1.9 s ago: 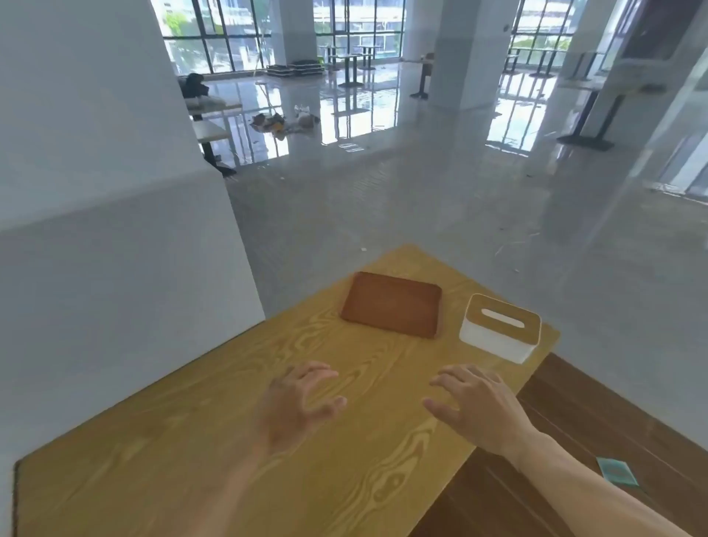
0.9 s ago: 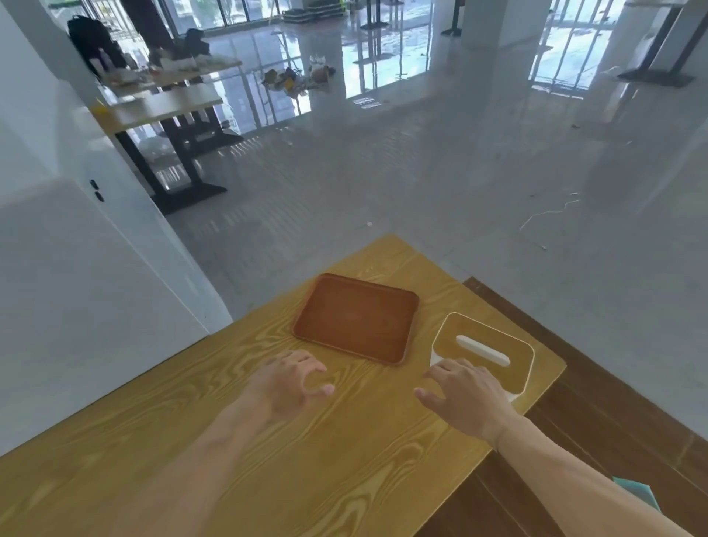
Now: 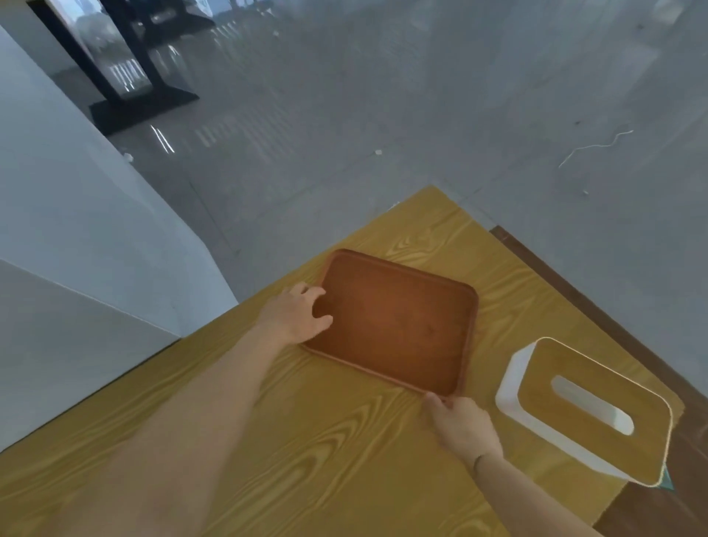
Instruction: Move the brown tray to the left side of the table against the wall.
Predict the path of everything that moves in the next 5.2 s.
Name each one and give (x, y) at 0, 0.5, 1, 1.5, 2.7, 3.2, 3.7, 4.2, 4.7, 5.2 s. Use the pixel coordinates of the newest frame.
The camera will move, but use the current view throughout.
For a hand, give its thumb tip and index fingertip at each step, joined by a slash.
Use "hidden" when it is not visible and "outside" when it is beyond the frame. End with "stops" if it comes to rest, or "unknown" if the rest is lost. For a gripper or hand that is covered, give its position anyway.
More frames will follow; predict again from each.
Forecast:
brown wooden tray: (392, 321) (391, 319) (380, 324) (321, 349) (80, 517) (146, 481) (178, 437) (187, 432) (188, 432) (191, 415)
left hand: (332, 314)/(322, 288) (316, 303)/(313, 275) (284, 339)/(284, 305) (188, 450)/(167, 398) outside outside outside/(18, 514) outside/(17, 521) outside outside/(26, 536)
right hand: (431, 392)/(435, 426) (441, 388)/(437, 399) (449, 385)/(451, 389) (437, 397)/(444, 386) outside outside (215, 481)/(226, 489) (206, 478)/(249, 444) (209, 491)/(234, 416) (207, 467)/(231, 399)

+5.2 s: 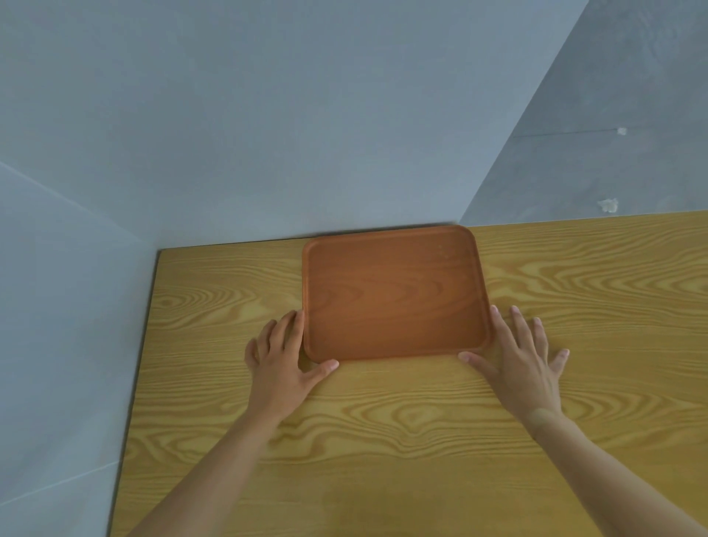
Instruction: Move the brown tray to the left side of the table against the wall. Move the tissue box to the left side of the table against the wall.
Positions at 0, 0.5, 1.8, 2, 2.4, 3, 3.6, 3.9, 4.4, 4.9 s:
brown wooden tray: (395, 293) (395, 288) (397, 277) stops
left hand: (336, 359)/(298, 312) (336, 351)/(297, 301) outside outside outside outside outside outside outside outside
right hand: (463, 352)/(496, 307) (457, 345)/(493, 300) outside outside outside outside outside outside outside outside

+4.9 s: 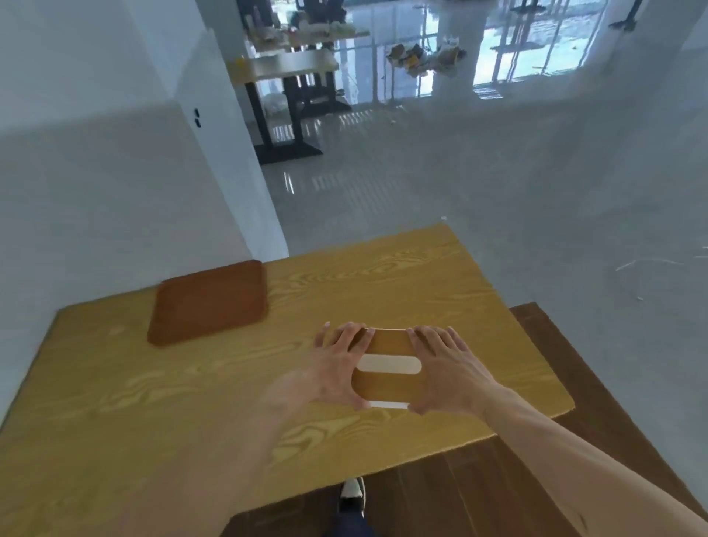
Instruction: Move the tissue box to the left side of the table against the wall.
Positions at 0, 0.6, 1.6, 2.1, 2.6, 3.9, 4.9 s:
white tissue box with wooden lid: (388, 367) (216, 435) (20, 494) (47, 421) (71, 387) (55, 361) (59, 326)
left hand: (371, 405)/(371, 325) (204, 495)/(178, 404) outside (21, 468)/(9, 395) (45, 428)/(43, 363) (38, 414)/(19, 372) (35, 373)/(36, 333)
right hand: (405, 407)/(410, 325) (240, 474)/(221, 379) (28, 532)/(24, 438) (61, 444)/(55, 370) (76, 407)/(77, 342) (53, 394)/(68, 354) (69, 355)/(68, 318)

